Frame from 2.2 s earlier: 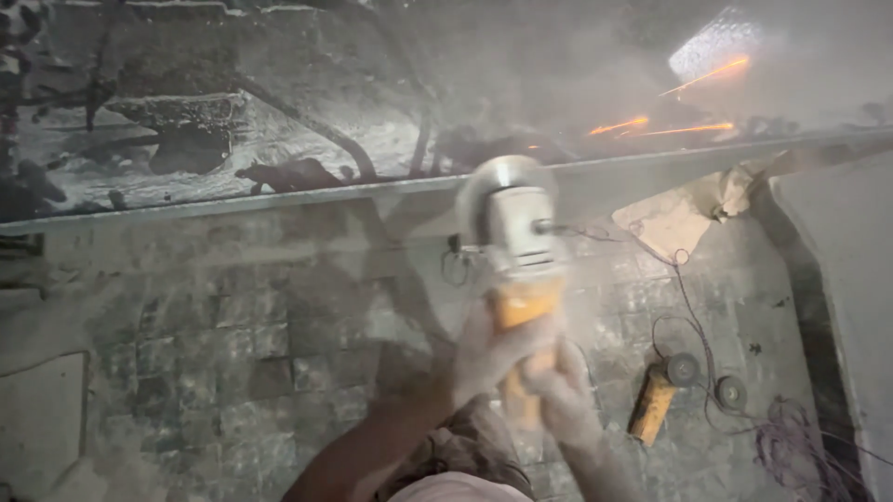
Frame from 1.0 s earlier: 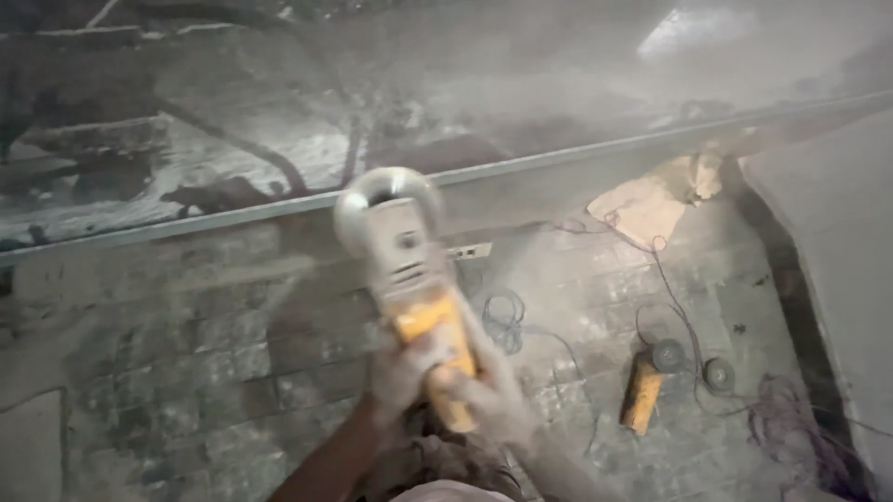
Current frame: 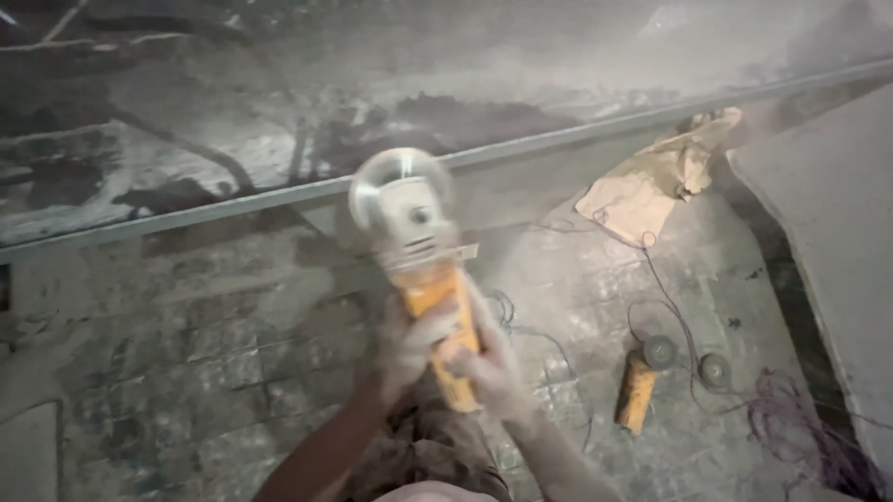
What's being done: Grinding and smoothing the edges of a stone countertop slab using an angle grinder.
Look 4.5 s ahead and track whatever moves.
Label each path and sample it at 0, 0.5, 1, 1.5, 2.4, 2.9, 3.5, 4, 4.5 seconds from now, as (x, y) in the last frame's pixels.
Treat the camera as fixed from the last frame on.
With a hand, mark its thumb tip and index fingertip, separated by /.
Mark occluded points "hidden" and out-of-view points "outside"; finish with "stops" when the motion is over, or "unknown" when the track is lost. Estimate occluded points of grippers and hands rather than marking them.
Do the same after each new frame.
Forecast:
yellow angle grinder with silver disc: (426, 276) (424, 277) (404, 277) (211, 300) (268, 284) (156, 291) (119, 295) (74, 298) (54, 296)
left hand: (453, 305)/(459, 280) (433, 305)/(439, 270) (404, 306)/(412, 275) (254, 319)/(264, 290) (268, 312)/(278, 273) (193, 311)/(200, 271) (163, 312)/(171, 271) (116, 313)/(118, 270) (85, 310)/(93, 267)
right hand: (452, 348)/(457, 280) (438, 345)/(442, 293) (410, 349)/(410, 298) (220, 365)/(250, 283) (283, 359)/(298, 302) (154, 361)/(187, 277) (110, 366)/(156, 280) (67, 368)/(116, 281) (45, 368)/(95, 280)

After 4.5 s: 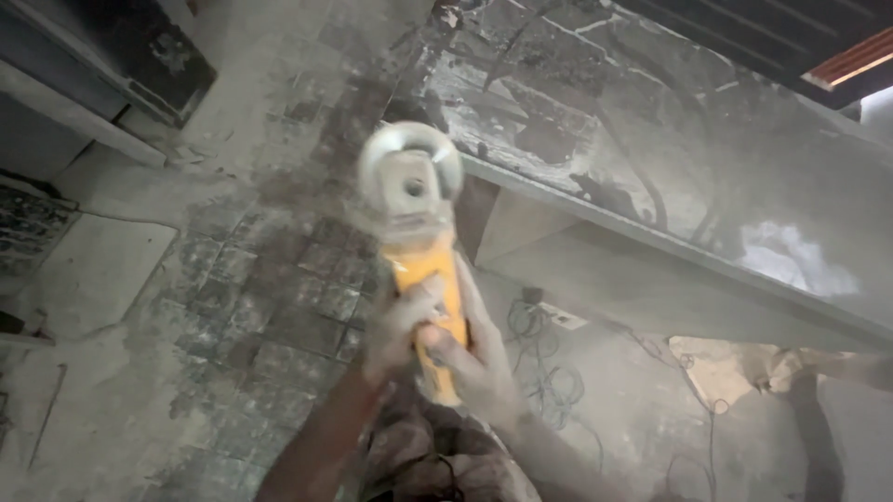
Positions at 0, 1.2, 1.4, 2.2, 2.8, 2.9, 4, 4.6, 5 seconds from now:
yellow angle grinder with silver disc: (420, 259) (439, 271) (411, 263) (373, 246) (404, 263) (459, 283) (465, 291) (481, 300) (571, 337)
left hand: (434, 283)/(441, 243) (446, 293)/(452, 257) (425, 286)/(437, 253) (386, 266)/(401, 235) (414, 284)/(426, 249) (466, 300)/(475, 266) (473, 315)/(482, 276) (494, 329)/(504, 301) (584, 365)/(591, 341)
right hand: (429, 332)/(447, 259) (434, 343)/(454, 270) (411, 338)/(434, 260) (392, 322)/(416, 247) (423, 344)/(443, 264) (465, 359)/(482, 283) (479, 364)/(493, 293) (505, 383)/(509, 305) (571, 408)/(570, 346)

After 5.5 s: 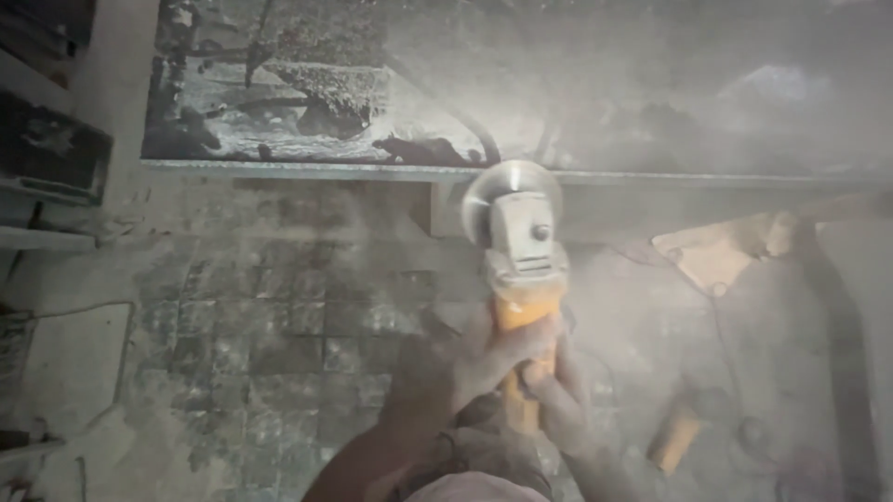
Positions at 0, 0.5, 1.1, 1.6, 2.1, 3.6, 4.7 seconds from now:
yellow angle grinder with silver disc: (525, 294) (479, 293) (466, 306) (607, 307) (600, 309) (530, 304) (554, 311)
left hand: (537, 327)/(546, 303) (496, 324)/(501, 290) (489, 335)/(490, 300) (628, 339)/(633, 317) (622, 345)/(623, 318) (554, 332)/(550, 293) (577, 341)/(583, 314)
right hand: (531, 371)/(522, 321) (500, 373)/(503, 298) (502, 382)/(505, 301) (606, 383)/(594, 344) (608, 390)/(600, 340) (569, 379)/(564, 305) (577, 393)/(573, 321)

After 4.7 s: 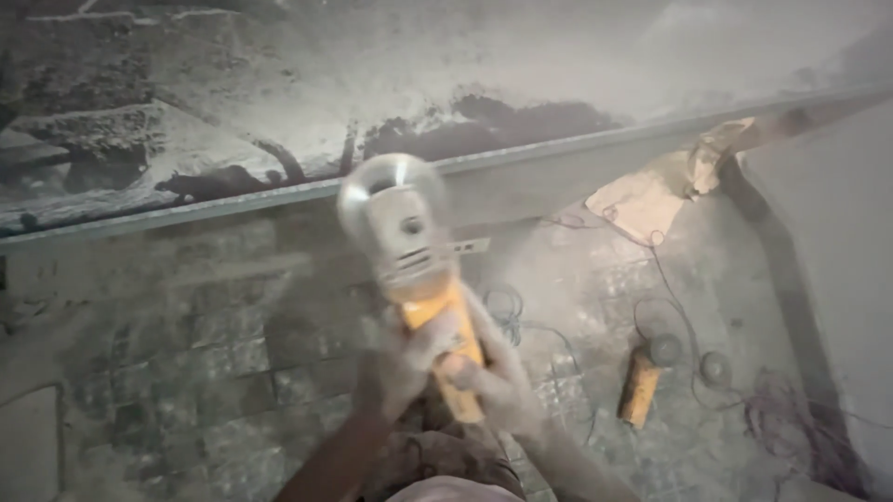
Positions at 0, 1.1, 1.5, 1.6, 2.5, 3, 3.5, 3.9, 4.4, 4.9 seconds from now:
yellow angle grinder with silver disc: (423, 289) (541, 271) (603, 255) (554, 264) (352, 301) (340, 291) (118, 300) (128, 299) (395, 293) (543, 301)
left hand: (447, 314)/(453, 286) (560, 302)/(563, 280) (627, 284)/(624, 254) (571, 294)/(572, 261) (360, 327)/(369, 293) (339, 314)/(345, 280) (143, 314)/(154, 270) (142, 314)/(158, 275) (404, 315)/(414, 277) (553, 327)/(560, 301)
right hand: (453, 366)/(452, 295) (557, 348)/(550, 303) (618, 315)/(602, 270) (566, 331)/(556, 288) (370, 371)/(378, 307) (358, 364)/(365, 304) (132, 374)/(164, 282) (132, 378)/(170, 288) (413, 360)/(421, 298) (550, 362)/(546, 313)

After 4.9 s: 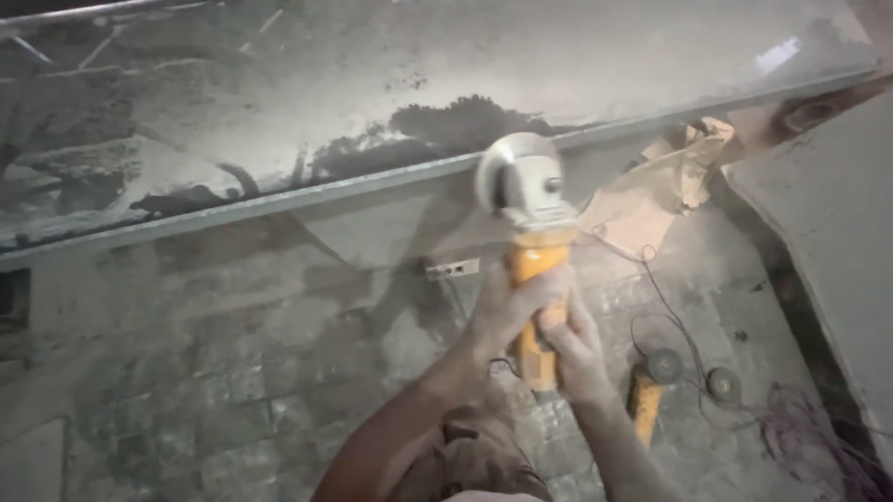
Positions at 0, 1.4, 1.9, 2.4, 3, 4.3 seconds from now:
yellow angle grinder with silver disc: (537, 257) (588, 248) (512, 268) (643, 238) (618, 247) (620, 244)
left hand: (549, 276)/(552, 255) (611, 275)/(603, 241) (542, 288)/(540, 270) (667, 254)/(660, 232) (638, 269)/(634, 243) (651, 264)/(646, 234)
right hand: (550, 310)/(541, 271) (607, 316)/(582, 275) (563, 326)/(541, 264) (656, 291)/(629, 261) (632, 308)/(608, 270) (635, 309)/(606, 274)

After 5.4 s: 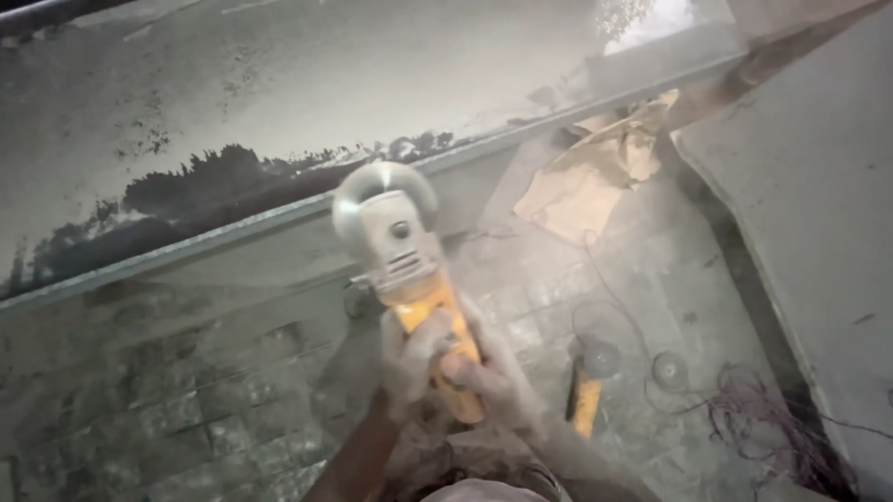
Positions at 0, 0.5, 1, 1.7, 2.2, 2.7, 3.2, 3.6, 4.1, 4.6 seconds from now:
yellow angle grinder with silver disc: (419, 291) (501, 260) (597, 234) (578, 242) (489, 267) (594, 234) (610, 240) (484, 274) (640, 227) (623, 230)
left hand: (443, 314)/(453, 300) (537, 288)/(537, 261) (612, 264)/(614, 254) (602, 269)/(603, 249) (512, 289)/(509, 268) (617, 264)/(619, 241) (632, 268)/(632, 248) (516, 295)/(510, 255) (654, 250)/(652, 224) (651, 253)/(649, 238)
right hand: (453, 361)/(448, 296) (526, 333)/(509, 292) (615, 297)/(588, 264) (594, 308)/(573, 268) (526, 335)/(509, 277) (607, 302)/(580, 270) (628, 302)/(601, 265) (517, 339)/(504, 281) (656, 280)/(625, 243) (641, 292)/(614, 262)

